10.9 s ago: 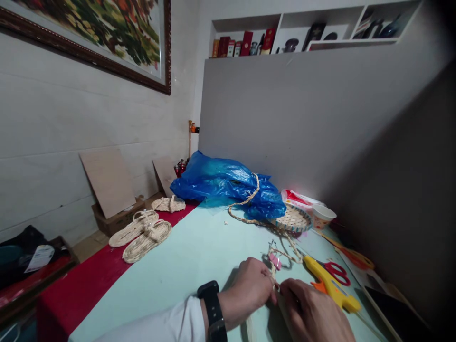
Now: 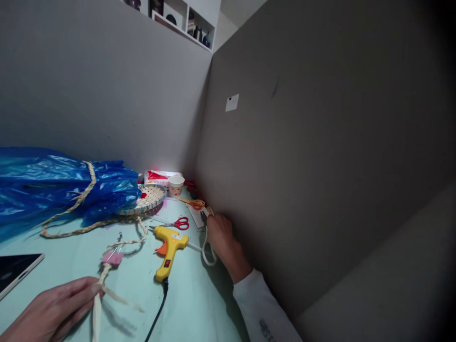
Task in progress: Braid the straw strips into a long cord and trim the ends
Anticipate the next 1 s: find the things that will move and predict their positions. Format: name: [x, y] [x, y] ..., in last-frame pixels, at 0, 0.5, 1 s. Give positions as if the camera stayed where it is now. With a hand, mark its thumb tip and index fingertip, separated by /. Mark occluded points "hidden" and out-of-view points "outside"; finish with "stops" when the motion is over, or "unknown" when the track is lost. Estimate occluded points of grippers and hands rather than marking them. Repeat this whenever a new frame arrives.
pale straw strip: hidden [209, 225] [151, 303]
left hand: [105, 282]/[95, 286] [101, 287]/[94, 289] [114, 276]/[98, 297]

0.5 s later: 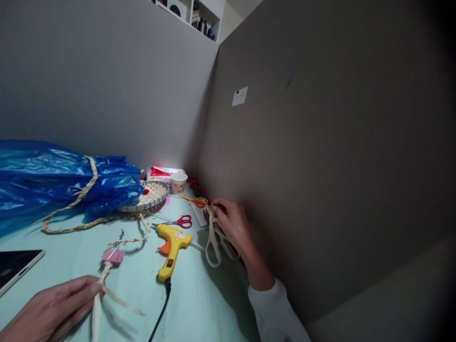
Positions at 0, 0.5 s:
pale straw strip: [212, 224] [152, 308]
left hand: [101, 286]/[94, 287] [114, 277]/[97, 298]
right hand: [214, 208]/[207, 211] [147, 261]/[152, 250]

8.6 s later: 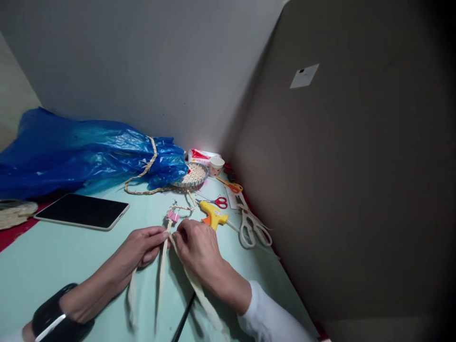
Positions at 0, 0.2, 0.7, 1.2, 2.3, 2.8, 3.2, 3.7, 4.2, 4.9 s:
pale straw strip: [199, 290] [195, 294] [206, 288] [196, 287] [168, 303] [219, 304] [222, 324] [207, 305] hidden hidden
left hand: [174, 232]/[168, 242] [175, 233]/[167, 244] [174, 237]/[166, 243] [176, 236]/[167, 247] [176, 238]/[164, 249] [179, 241]/[170, 243] [177, 238]/[160, 250] [176, 246]/[164, 250] [177, 244]/[169, 245] [178, 241]/[172, 239]
right hand: [178, 234]/[177, 236] [175, 236]/[175, 242] [181, 239]/[181, 241] [179, 237]/[181, 241] [174, 246]/[172, 248] [180, 245]/[176, 253] [178, 248]/[173, 249] [177, 246]/[172, 251] [178, 245]/[177, 251] [178, 243]/[184, 250]

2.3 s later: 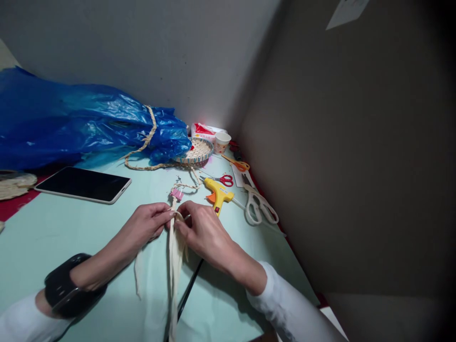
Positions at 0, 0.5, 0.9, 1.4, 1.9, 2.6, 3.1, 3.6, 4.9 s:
pale straw strip: [174, 271] [225, 274] [227, 290] [212, 274] hidden hidden hidden hidden hidden
left hand: [180, 213]/[169, 222] [184, 215]/[174, 218] [181, 212]/[164, 223] [180, 220]/[168, 224] [181, 218]/[174, 219] [182, 216]/[177, 213] unknown
right hand: [179, 220]/[177, 222] [185, 219]/[180, 227] [183, 222]/[177, 223] [181, 220]/[177, 225] [182, 219]/[182, 225] [182, 217]/[189, 224] [177, 217]/[173, 223] [179, 216]/[166, 222] [172, 214]/[175, 229]

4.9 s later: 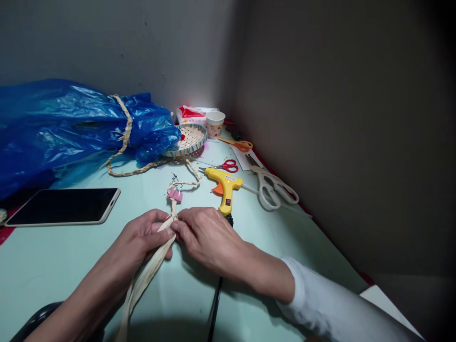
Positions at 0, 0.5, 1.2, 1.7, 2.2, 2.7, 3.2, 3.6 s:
left hand: [183, 226]/[173, 225] [174, 223]/[172, 224] [173, 225]/[169, 239] [179, 245]/[186, 242] [181, 240]/[180, 252] [193, 229]/[189, 227] [182, 220]/[185, 234] [186, 215]/[178, 230]
right hand: [174, 222]/[182, 238] [176, 225]/[173, 242] [181, 228]/[185, 244] [180, 225]/[188, 241] [182, 226]/[176, 244] [183, 222]/[176, 242] [186, 224]/[183, 237] [183, 223]/[182, 242]

